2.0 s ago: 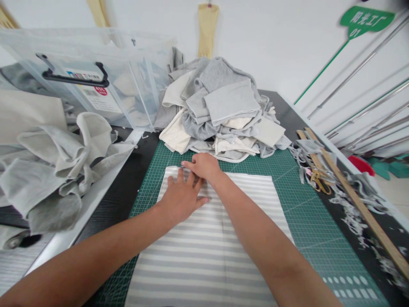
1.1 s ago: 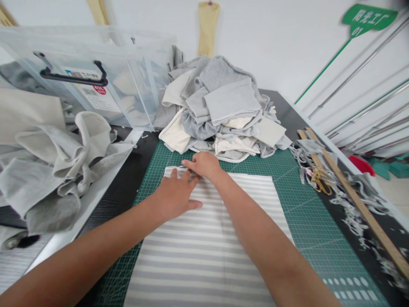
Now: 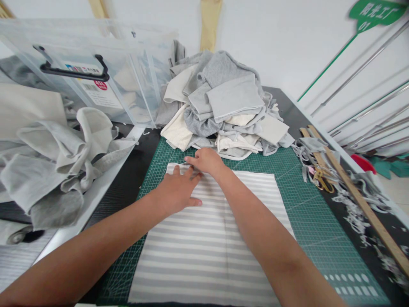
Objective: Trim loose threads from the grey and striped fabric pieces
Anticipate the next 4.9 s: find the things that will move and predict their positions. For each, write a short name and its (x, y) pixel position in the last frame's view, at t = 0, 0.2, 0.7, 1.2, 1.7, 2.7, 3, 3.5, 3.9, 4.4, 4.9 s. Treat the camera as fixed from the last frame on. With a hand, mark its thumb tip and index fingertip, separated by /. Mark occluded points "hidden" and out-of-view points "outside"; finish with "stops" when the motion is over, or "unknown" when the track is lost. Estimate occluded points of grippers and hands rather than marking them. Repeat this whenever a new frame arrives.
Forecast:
small metal thread snips: (187, 164) (187, 164) (185, 164) (184, 164) (183, 164) (181, 164) (178, 164) stops
right hand: (185, 158)/(197, 163) (185, 158)/(195, 163) (182, 158)/(193, 163) (182, 159)/(193, 162) (180, 158)/(192, 162) (178, 159)/(189, 162) (175, 159)/(187, 163) stops

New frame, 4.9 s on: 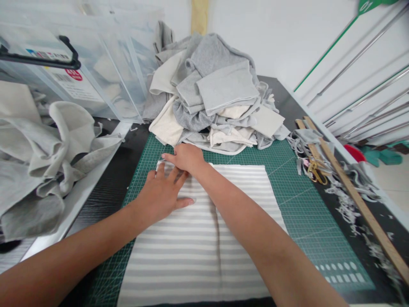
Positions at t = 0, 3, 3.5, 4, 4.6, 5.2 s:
grey and white striped fabric piece: (208, 228) (208, 228) (208, 228) (208, 228) (217, 222) (216, 223)
small metal thread snips: (166, 160) (219, 177) (219, 178) (219, 178) (226, 182) (262, 202)
right hand: (162, 155)/(176, 158) (221, 173)/(230, 186) (220, 174)/(229, 186) (220, 173)/(228, 185) (228, 179)/(235, 190) (262, 207)/(256, 201)

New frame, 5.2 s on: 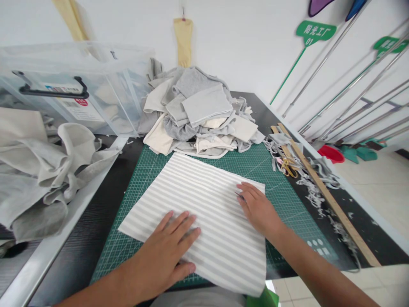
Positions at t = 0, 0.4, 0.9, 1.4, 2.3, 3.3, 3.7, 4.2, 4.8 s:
grey and white striped fabric piece: (202, 215) (203, 223) (201, 234) (202, 226) (188, 233) (188, 229) stops
small metal thread snips: (240, 194) (249, 236) (253, 259) (258, 289) (235, 174) (240, 181) stops
left hand: (192, 269)/(202, 234) (184, 236)/(184, 223) (199, 302)/(203, 242) (189, 278)/(205, 257) (241, 221)/(243, 200) (238, 216)/(240, 200) (239, 217)/(241, 200) unknown
right hand: (240, 198)/(236, 195) (255, 241)/(248, 231) (256, 259)/(243, 250) (255, 288)/(250, 289) (236, 167)/(247, 177) (238, 177)/(251, 184) stops

